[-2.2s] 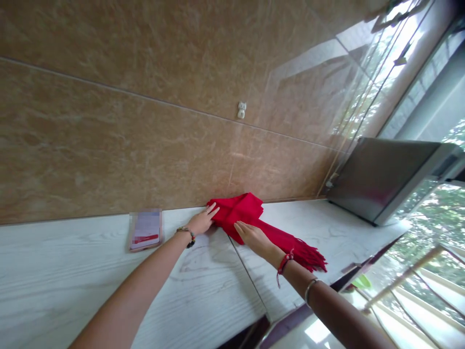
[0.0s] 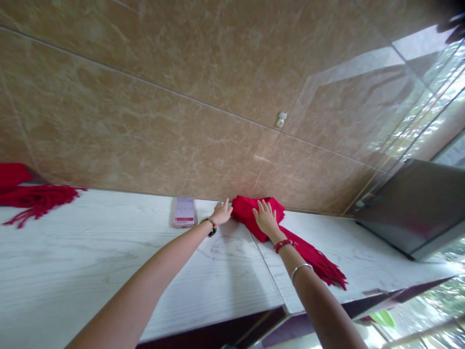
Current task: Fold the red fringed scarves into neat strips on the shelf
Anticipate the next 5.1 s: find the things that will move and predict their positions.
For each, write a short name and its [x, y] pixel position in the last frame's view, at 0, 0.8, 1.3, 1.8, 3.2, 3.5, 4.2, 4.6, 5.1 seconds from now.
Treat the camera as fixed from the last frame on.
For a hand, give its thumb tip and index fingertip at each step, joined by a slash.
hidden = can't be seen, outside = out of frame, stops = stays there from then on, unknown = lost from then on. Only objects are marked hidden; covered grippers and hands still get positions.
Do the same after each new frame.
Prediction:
red fringed scarf: [15, 194] [15, 194] [15, 194] [15, 194] hidden [188, 235] [206, 231] [199, 230] hidden
red fringed scarf: hidden outside outside outside [80, 210] [90, 210] outside outside outside
left hand: [232, 208]/[228, 200] [119, 241]/[125, 231] [87, 235]/[94, 221] outside [17, 211]/[11, 184] [76, 228]/[89, 211] [48, 225]/[42, 201] outside outside
right hand: [254, 210]/[258, 201] [182, 247]/[180, 239] [173, 245]/[170, 245] [63, 204]/[66, 206] unknown

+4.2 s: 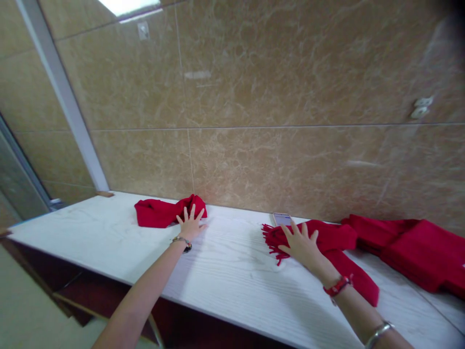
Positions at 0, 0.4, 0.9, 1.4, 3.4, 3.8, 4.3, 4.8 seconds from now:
red fringed scarf: [333, 247] [321, 245] hidden hidden [323, 255] [295, 236] [285, 232] [275, 238]
red fringed scarf: [171, 211] [172, 212] [173, 205] [174, 201] stops
left hand: [208, 224]/[204, 209] [178, 222]/[163, 206] [176, 216]/[165, 202] [176, 211]/[170, 197] [288, 245]/[290, 227] [260, 221]/[265, 209] [246, 206]/[245, 207] [269, 227]/[272, 215]
right hand: [280, 244]/[279, 224] [210, 225]/[214, 206] [176, 218]/[183, 202] [177, 210]/[181, 199] unknown

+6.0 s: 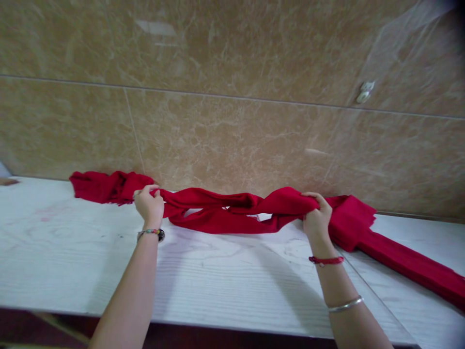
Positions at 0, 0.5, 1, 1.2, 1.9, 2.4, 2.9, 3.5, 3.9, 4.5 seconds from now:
red fringed scarf: [229, 209] [223, 225] [208, 225] [197, 215] [183, 248] [181, 247] [181, 245] [182, 246] stops
left hand: [158, 193]/[158, 187] [228, 220]/[234, 219] [199, 199]/[200, 184] [230, 236]/[238, 230] [234, 225]/[233, 220] [235, 222]/[232, 209] [227, 222]/[231, 200] [231, 229]/[229, 209] [234, 230]/[230, 208] [234, 222]/[228, 207]
right hand: [303, 206]/[297, 194] [270, 255]/[251, 232] [293, 205]/[289, 197] [265, 217]/[262, 204] [251, 220]/[247, 213] [250, 225]/[247, 227] [250, 227]/[246, 224] [258, 223]/[250, 212] [266, 219]/[257, 212] [249, 222]/[247, 229]

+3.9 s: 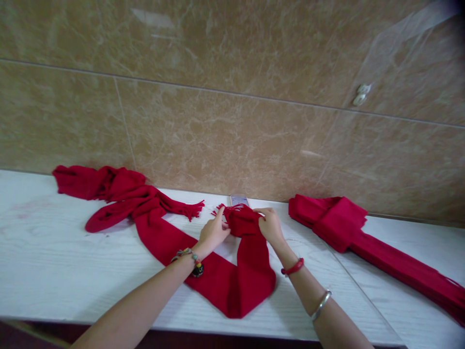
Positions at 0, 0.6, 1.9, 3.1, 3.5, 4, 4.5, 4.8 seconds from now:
red fringed scarf: [174, 245] [176, 247] [191, 257] [177, 247] [177, 248] [173, 243] stops
right hand: [261, 219]/[251, 212] [243, 222]/[241, 229] [287, 206]/[285, 206] [258, 209]/[256, 209] [254, 216]/[250, 207] [260, 205]/[258, 210] [263, 205]/[262, 211] [255, 213]/[252, 206]

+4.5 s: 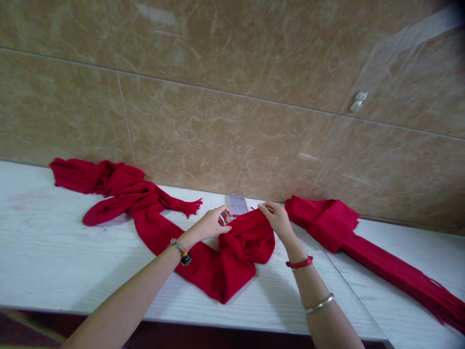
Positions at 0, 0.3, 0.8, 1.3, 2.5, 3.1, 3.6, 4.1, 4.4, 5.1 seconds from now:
left hand: [230, 229]/[231, 219] [226, 222]/[232, 219] [232, 218]/[233, 222] [223, 222]/[231, 222] [222, 216]/[230, 215] [224, 216]/[228, 214] [227, 220]/[227, 218] [231, 218]/[232, 217] [217, 213]/[223, 213] [220, 212]/[223, 215]
right hand: [259, 204]/[259, 210] [252, 212]/[249, 205] [240, 226]/[233, 218] [246, 222]/[243, 221] [244, 216]/[242, 215] [249, 213]/[246, 213] [258, 206]/[255, 211] [238, 221]/[234, 219] [254, 206]/[252, 209] [242, 217]/[239, 217]

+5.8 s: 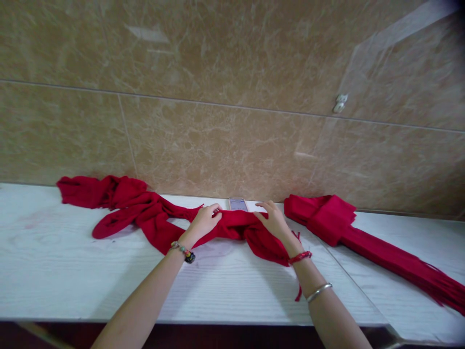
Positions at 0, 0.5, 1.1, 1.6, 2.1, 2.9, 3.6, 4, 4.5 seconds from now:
red fringed scarf: [171, 236] [173, 237] [176, 236] [185, 239] [185, 239] [179, 232] [180, 232] [180, 227] [184, 232]
left hand: [219, 213]/[223, 214] [221, 219]/[229, 215] [216, 221]/[222, 217] [242, 226]/[237, 219] [231, 223]/[237, 216] [228, 217]/[230, 219] [222, 221]/[231, 222] [214, 217]/[221, 219] [231, 226]/[232, 228]
right hand: [256, 212]/[255, 208] [247, 215]/[244, 217] [248, 212]/[249, 218] [250, 211]/[250, 215] [254, 206]/[253, 211] [247, 221]/[243, 209] [240, 222]/[239, 225] [251, 211]/[250, 216] [256, 207]/[253, 211]

